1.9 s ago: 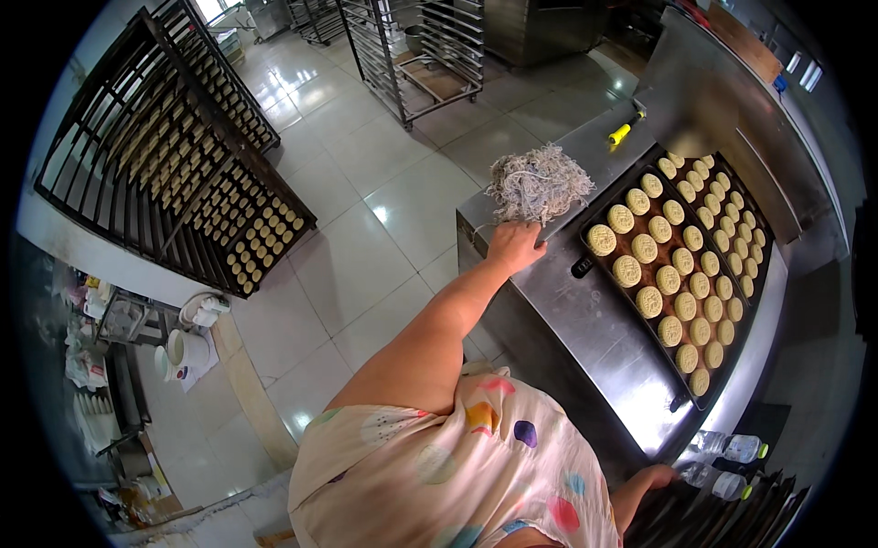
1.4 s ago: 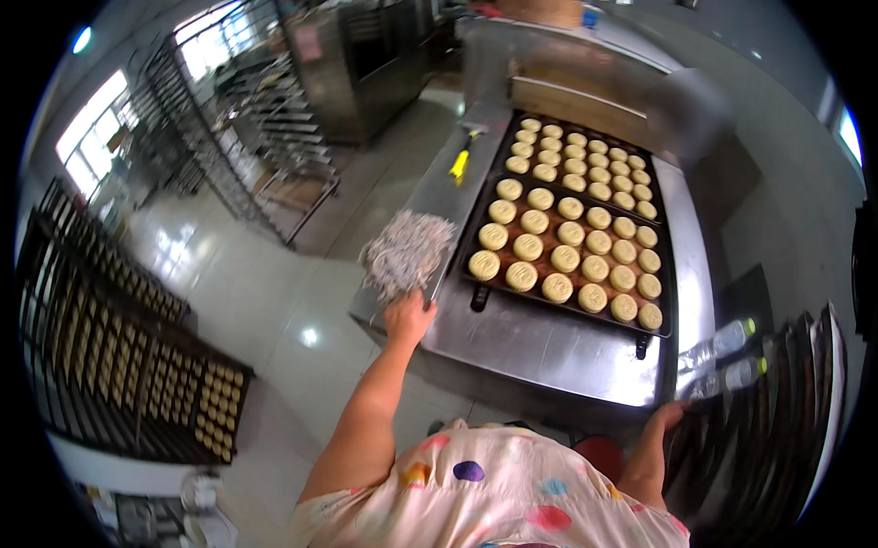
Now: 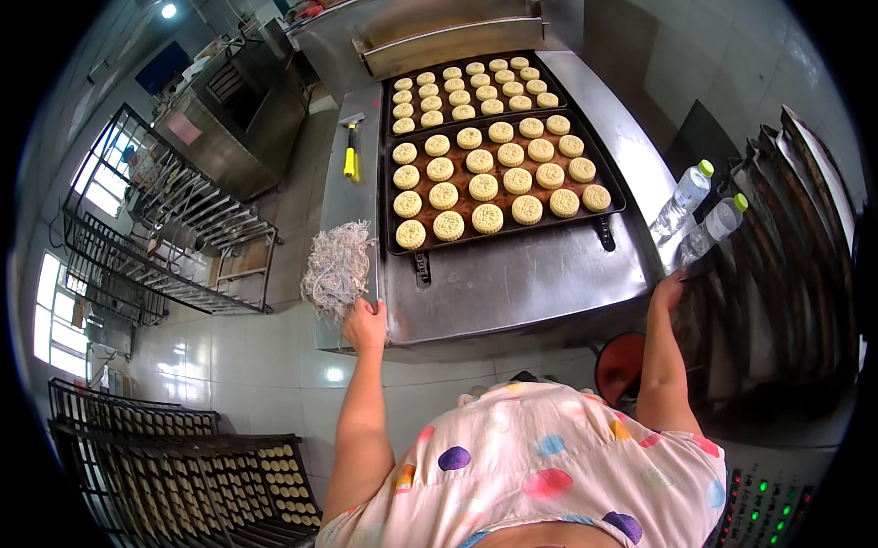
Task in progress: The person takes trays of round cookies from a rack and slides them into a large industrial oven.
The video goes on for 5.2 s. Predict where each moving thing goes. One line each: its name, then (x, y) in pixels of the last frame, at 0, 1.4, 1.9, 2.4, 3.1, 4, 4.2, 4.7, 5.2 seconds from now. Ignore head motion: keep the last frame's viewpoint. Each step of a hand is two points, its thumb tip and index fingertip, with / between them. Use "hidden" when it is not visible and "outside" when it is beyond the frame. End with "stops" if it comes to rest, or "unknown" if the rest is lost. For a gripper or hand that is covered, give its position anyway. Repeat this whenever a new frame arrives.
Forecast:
black baking tray of round cookies: (288, 486) (288, 486) (288, 486) (288, 486) (288, 486) (288, 486) (288, 486) (288, 486) (311, 501)
left hand: (380, 302)/(369, 314) (382, 299)/(379, 311) (380, 303)/(378, 310) (375, 310)/(372, 320) (415, 433)/(411, 435) outside outside (325, 531)/(329, 531) (318, 531)/(318, 530)
right hand: (682, 266)/(675, 284) (633, 275)/(632, 300) (631, 277)/(629, 301) (620, 290)/(624, 312) (438, 389)/(434, 394) (333, 458)/(336, 461) (320, 466)/(324, 466) (315, 470)/(319, 468) (295, 459)/(295, 457)

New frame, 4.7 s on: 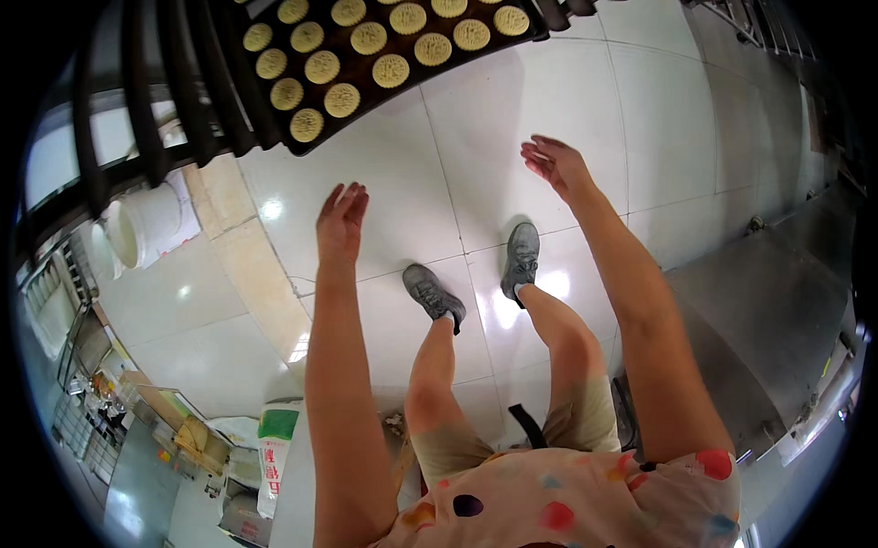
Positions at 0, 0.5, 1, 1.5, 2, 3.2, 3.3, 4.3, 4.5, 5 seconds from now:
black baking tray of round cookies: (373, 41) (366, 75) (409, 108) (434, 156) (495, 323) (679, 330) (679, 328) (655, 314) (681, 327) (668, 301)
round patterned cookie: hidden hidden hidden (393, 86) (464, 260) (792, 352) (790, 351) (771, 343) (789, 350) (794, 385)
left hand: (349, 195)/(343, 186) (314, 147)/(314, 139) (320, 220)/(329, 206) (293, 237)/(309, 229) (332, 401)/(348, 391) (595, 31)/(588, 64) (605, 34)/(595, 67) (516, 56)/(505, 87) (567, 51)/(542, 94) (552, 62)/(512, 107)
right hand: (540, 142)/(533, 137) (504, 46)/(503, 41) (586, 93)/(557, 95) (584, 123)/(586, 144) (656, 300)/(641, 319) (612, 480)/(599, 455) (612, 477)/(598, 452) (559, 476)/(558, 451) (569, 479)/(570, 454) (716, 446)/(735, 461)

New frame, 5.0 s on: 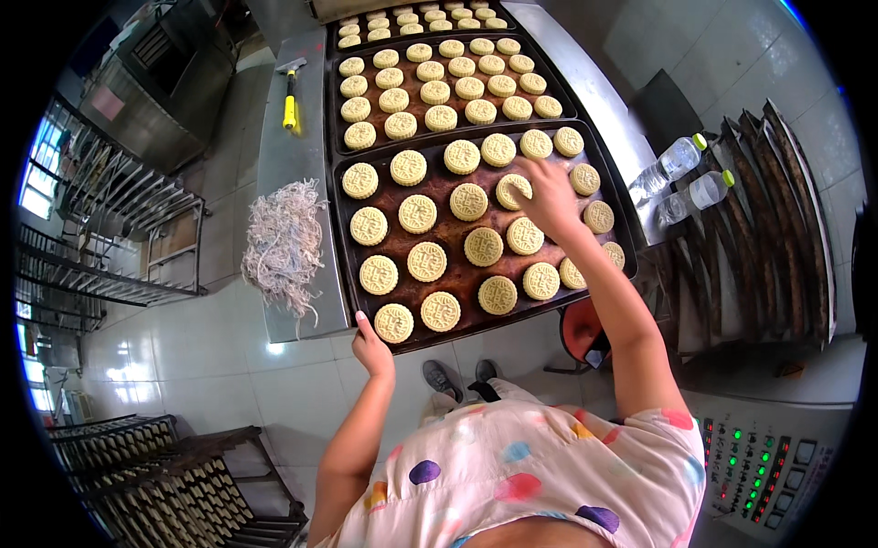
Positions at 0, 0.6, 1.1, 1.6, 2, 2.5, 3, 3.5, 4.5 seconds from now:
black baking tray of round cookies: (480, 226) (433, 217) (452, 209) (499, 198) (538, 213) (533, 193) (528, 183) (511, 185) (508, 178)
round patterned cookie: (461, 156) (452, 151) (446, 154) (440, 150) stops
left hand: (358, 313)/(380, 327) (363, 312)/(383, 323) (359, 311)/(379, 328) (371, 321)/(387, 319) (400, 331)/(401, 324) (393, 311)/(395, 307) (391, 308)/(395, 308) (397, 313)/(402, 310) (411, 306)/(406, 300)
right hand: (517, 185)/(524, 160) (446, 169)/(445, 138) (441, 166)/(433, 133) (579, 257)/(577, 268) (592, 265)/(581, 269) (587, 253)/(579, 252) (583, 250)/(576, 250) (585, 254)/(584, 258) (570, 260)/(566, 252)

